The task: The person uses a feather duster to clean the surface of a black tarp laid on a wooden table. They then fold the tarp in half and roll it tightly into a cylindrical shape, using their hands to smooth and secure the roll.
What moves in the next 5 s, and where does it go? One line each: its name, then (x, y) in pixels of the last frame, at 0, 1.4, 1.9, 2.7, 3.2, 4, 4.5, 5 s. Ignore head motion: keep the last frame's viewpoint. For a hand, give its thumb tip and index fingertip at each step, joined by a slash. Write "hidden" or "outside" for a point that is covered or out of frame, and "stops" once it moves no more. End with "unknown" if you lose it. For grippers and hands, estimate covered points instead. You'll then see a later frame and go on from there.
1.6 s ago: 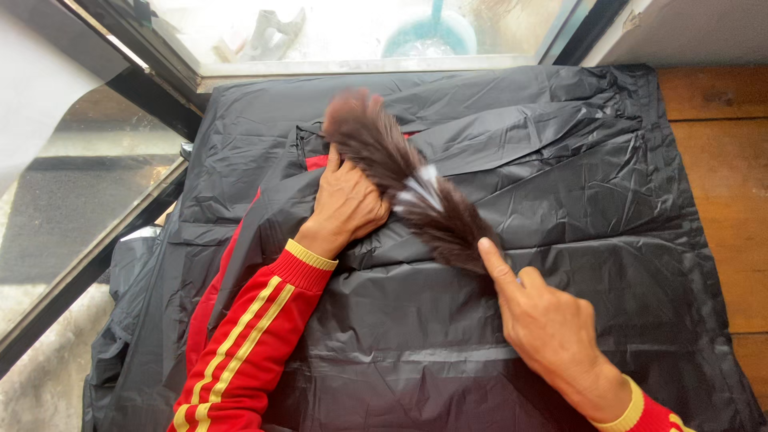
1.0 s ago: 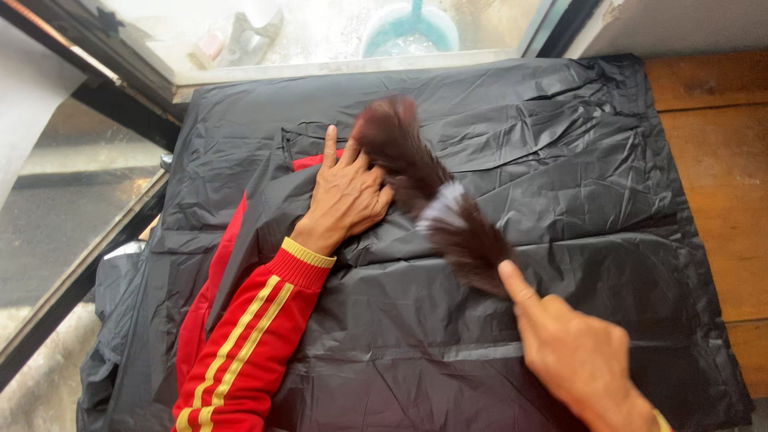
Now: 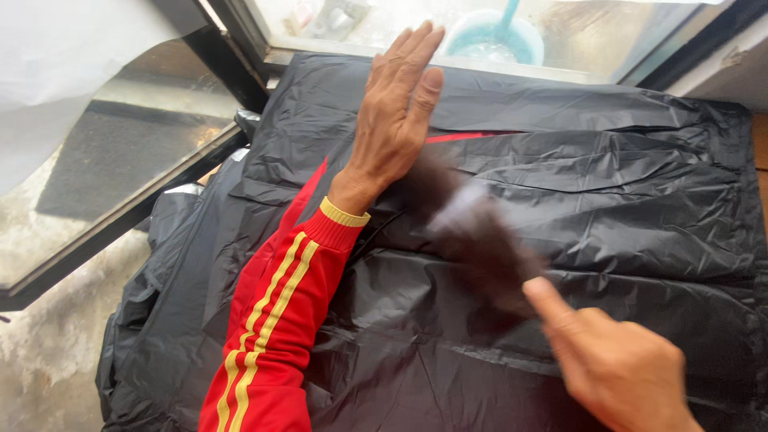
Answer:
brown feather duster with blue handle: (466, 216) (493, 148) (661, 191) (524, 315) outside (725, 300) (494, 378) (619, 248)
black tarp with red trim: (438, 270) (438, 270) (438, 270) (438, 270) (438, 270) (438, 270) (438, 270) (472, 276)
left hand: (437, 79)/(441, 32) (458, 155)/(451, 117) (466, 156)/(461, 107) (461, 155)/(458, 112) (463, 155)/(459, 112) (466, 154)/(463, 112) (471, 172)/(475, 115) (368, 402)/(366, 394)
right hand: (557, 326)/(537, 285) (551, 258)/(548, 214) (666, 318)/(683, 281) (629, 417)/(603, 368) outside outside outside outside/(728, 419)

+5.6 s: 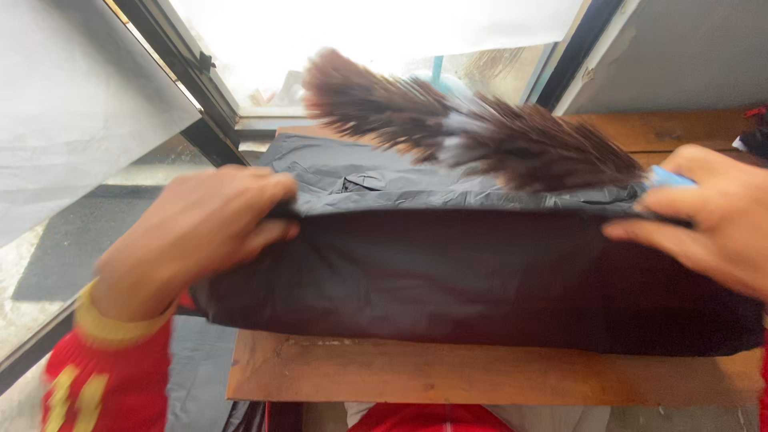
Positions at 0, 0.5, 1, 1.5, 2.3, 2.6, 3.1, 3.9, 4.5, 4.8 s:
brown feather duster with blue handle: (486, 136) (480, 66) (404, 85) (508, 61) (442, 195) (592, 164) (557, 154) (572, 139) (534, 156) (586, 145)
black tarp with red trim: (450, 252) (442, 218) (412, 213) (379, 217) (374, 202) (374, 202) (374, 202) (414, 197) (460, 197) (443, 202)
left hand: (291, 233)/(265, 214) (352, 151)/(352, 143) (325, 145)/(321, 138) (419, 199)/(409, 160) (452, 194)/(440, 147) (453, 190)/(439, 148) (452, 188)/(439, 148) (487, 172)/(473, 131) (467, 162)/(464, 133) (463, 151)/(453, 125)
right hand: (617, 235)/(637, 221) (523, 180)/(537, 158) (450, 165)/(459, 155) (534, 200)/(518, 167) (482, 310)/(480, 275) (586, 289)/(597, 263) (572, 269)/(579, 243) (576, 273)/(581, 241) (546, 283)/(549, 250) (601, 254)/(605, 232)

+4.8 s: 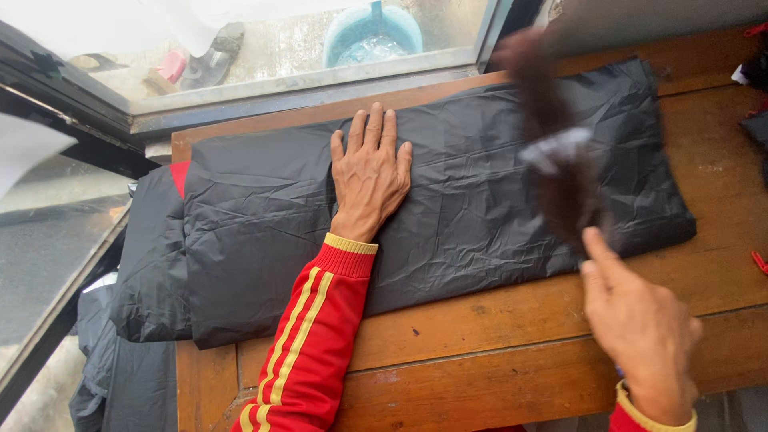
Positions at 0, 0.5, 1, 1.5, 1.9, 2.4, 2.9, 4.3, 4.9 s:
brown feather duster with blue handle: (559, 156) (456, 169) (382, 214) (371, 222) (371, 222) (344, 238) (219, 269) (179, 293) (330, 284)
left hand: (407, 145)/(390, 111) (390, 136)/(383, 108) (410, 146)/(386, 107) (395, 152)/(386, 117) (445, 308)/(412, 260) (394, 330)/(376, 291) (289, 353)/(289, 321) (226, 375)/(217, 387) (347, 357)/(341, 360)
right hand: (582, 268)/(586, 232) (516, 272)/(520, 231) (419, 280)/(426, 237) (409, 142)/(405, 113) (403, 151)/(405, 115) (401, 120)/(406, 116) (411, 127)/(418, 112) (417, 138)/(421, 111) (425, 142)/(422, 114)

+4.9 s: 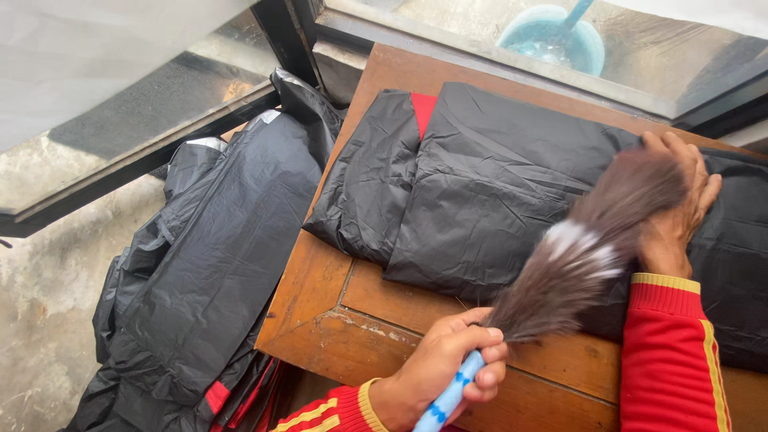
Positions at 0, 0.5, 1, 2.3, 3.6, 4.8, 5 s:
brown feather duster with blue handle: (569, 262) (363, 177) (541, 234) (444, 161) (571, 196) (571, 196) (662, 249)
left hand: (498, 331)/(486, 330) (351, 269)/(341, 284) (473, 308)/(458, 301) (406, 284)/(402, 292) (535, 126)/(552, 104) (604, 161)/(613, 117) (605, 171)/(614, 128)
right hand: (633, 171)/(643, 142) (629, 158)/(645, 137) (588, 154)/(623, 121) (611, 151)/(624, 128) (594, 181)/(635, 149) (585, 334)/(674, 290) (581, 352)/(649, 303)

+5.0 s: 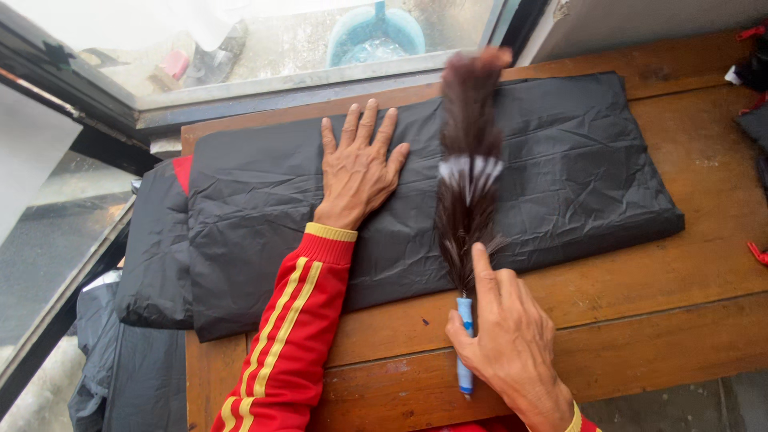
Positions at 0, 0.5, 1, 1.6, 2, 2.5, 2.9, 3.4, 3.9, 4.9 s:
brown feather duster with blue handle: (468, 192) (535, 162) (418, 183) (525, 160) (598, 151) (496, 57) (403, 154) (617, 141) (540, 150) (657, 147)
black tarp with red trim: (402, 206) (402, 206) (372, 217) (355, 226) (355, 226) (392, 234) (385, 231) (385, 231) (385, 231) (379, 233)
left hand: (405, 146)/(393, 108) (390, 149)/(373, 110) (408, 162)/(395, 108) (407, 164)/(397, 121) (410, 164)/(397, 120) (459, 170)/(435, 118) (459, 172)/(428, 132) (454, 165)/(426, 121) (453, 165)/(422, 123) (460, 173)/(423, 118)
right hand: (455, 312)/(479, 243) (564, 275)/(544, 240) (474, 293)/(468, 244) (548, 277)/(547, 233) (613, 254)/(614, 217) (561, 151)/(558, 136) (486, 200)/(479, 174) (657, 231)/(646, 196) (598, 241)/(577, 205) (543, 142)/(538, 121)

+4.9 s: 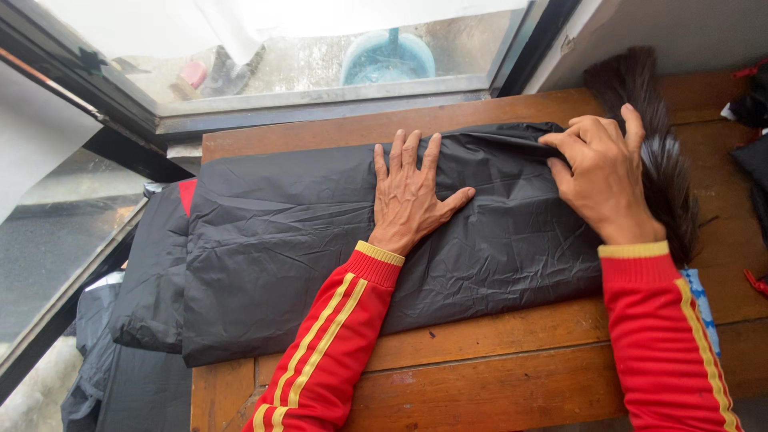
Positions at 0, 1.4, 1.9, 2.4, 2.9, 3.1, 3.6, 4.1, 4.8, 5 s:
black tarp with red trim: (390, 246) (399, 242) (406, 240) (405, 252) (405, 272) (399, 214) (393, 224) (358, 221) stops
left hand: (470, 192)/(436, 139) (335, 206)/(311, 152) (326, 197)/(302, 155) (317, 221)/(300, 175) (291, 233)/(274, 205) (254, 194)/(256, 172) (280, 288)/(293, 312) (452, 262)/(443, 234) (486, 230)/(485, 183) (488, 230)/(493, 182)
right hand: (548, 165)/(544, 146) (516, 152)/(512, 133) (489, 154)/(521, 138) (489, 172)/(523, 155) (510, 205)/(551, 195) (549, 158)/(581, 152) (562, 263)/(538, 272) (479, 294)/(490, 260) (519, 280)/(520, 237) (573, 277)/(587, 238)

